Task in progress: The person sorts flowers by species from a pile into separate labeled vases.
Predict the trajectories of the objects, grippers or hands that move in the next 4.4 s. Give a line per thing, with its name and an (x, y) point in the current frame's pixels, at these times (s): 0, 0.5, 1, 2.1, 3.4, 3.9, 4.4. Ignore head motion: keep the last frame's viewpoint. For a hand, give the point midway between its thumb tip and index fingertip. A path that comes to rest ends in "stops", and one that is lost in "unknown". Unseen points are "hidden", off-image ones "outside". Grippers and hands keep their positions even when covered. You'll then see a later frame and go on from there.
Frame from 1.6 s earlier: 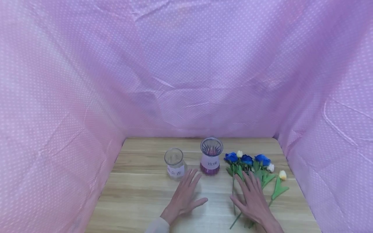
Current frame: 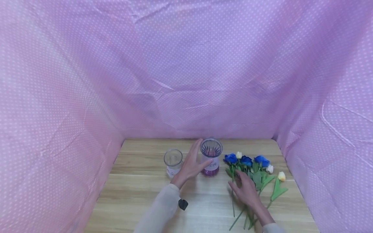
blue artificial rose: (231, 160) (231, 160) (231, 161) (230, 160) (230, 145) (231, 134) (234, 121)
right hand: (233, 177) (233, 177) (233, 177) (233, 178) (232, 166) (234, 154) (234, 142)

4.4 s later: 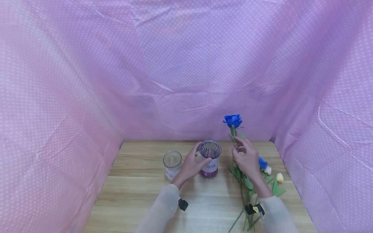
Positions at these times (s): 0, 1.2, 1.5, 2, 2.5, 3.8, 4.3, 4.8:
blue artificial rose: (233, 122) (229, 100) (228, 96) (226, 96) (223, 101) (218, 118) (215, 126) (213, 130)
right hand: (233, 143) (227, 121) (225, 117) (223, 117) (220, 122) (214, 138) (212, 146) (212, 148)

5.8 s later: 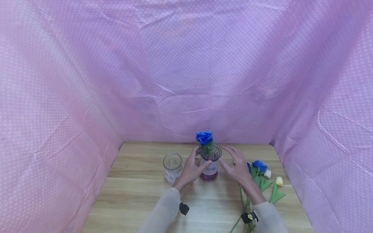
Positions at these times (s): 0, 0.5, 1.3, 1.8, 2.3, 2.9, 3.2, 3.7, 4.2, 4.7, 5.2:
right hand: (221, 154) (233, 164) (254, 174) (263, 174) (260, 178) stops

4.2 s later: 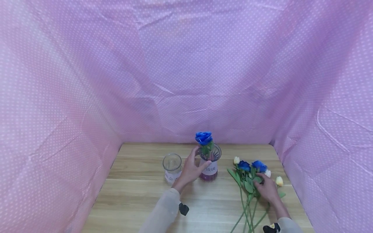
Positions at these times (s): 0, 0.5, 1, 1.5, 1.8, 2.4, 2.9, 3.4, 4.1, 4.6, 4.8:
blue artificial rose: (259, 168) (259, 168) (262, 166) (262, 161) (262, 158) (259, 149) (256, 142) (254, 136) (251, 127) (251, 120) (250, 118)
right hand: (256, 180) (256, 180) (258, 179) (258, 175) (257, 171) (254, 164) (252, 158) (249, 152) (247, 144) (245, 137) (245, 135)

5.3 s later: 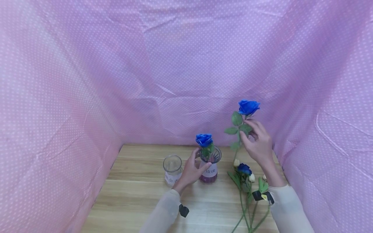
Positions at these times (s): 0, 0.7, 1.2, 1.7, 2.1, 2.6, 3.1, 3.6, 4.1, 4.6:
blue artificial rose: (248, 109) (248, 96) (245, 89) (241, 89) (238, 94) (233, 105) (230, 116) (227, 122) (224, 127) (223, 131)
right hand: (242, 127) (239, 114) (236, 107) (233, 106) (230, 111) (226, 121) (224, 131) (221, 136) (218, 141) (217, 145)

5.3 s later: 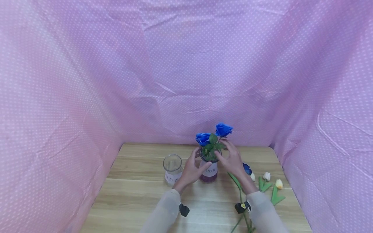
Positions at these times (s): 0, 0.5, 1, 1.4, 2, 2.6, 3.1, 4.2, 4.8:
right hand: (216, 147) (221, 152) (231, 160) (240, 168) (249, 175) (247, 181) (245, 183) stops

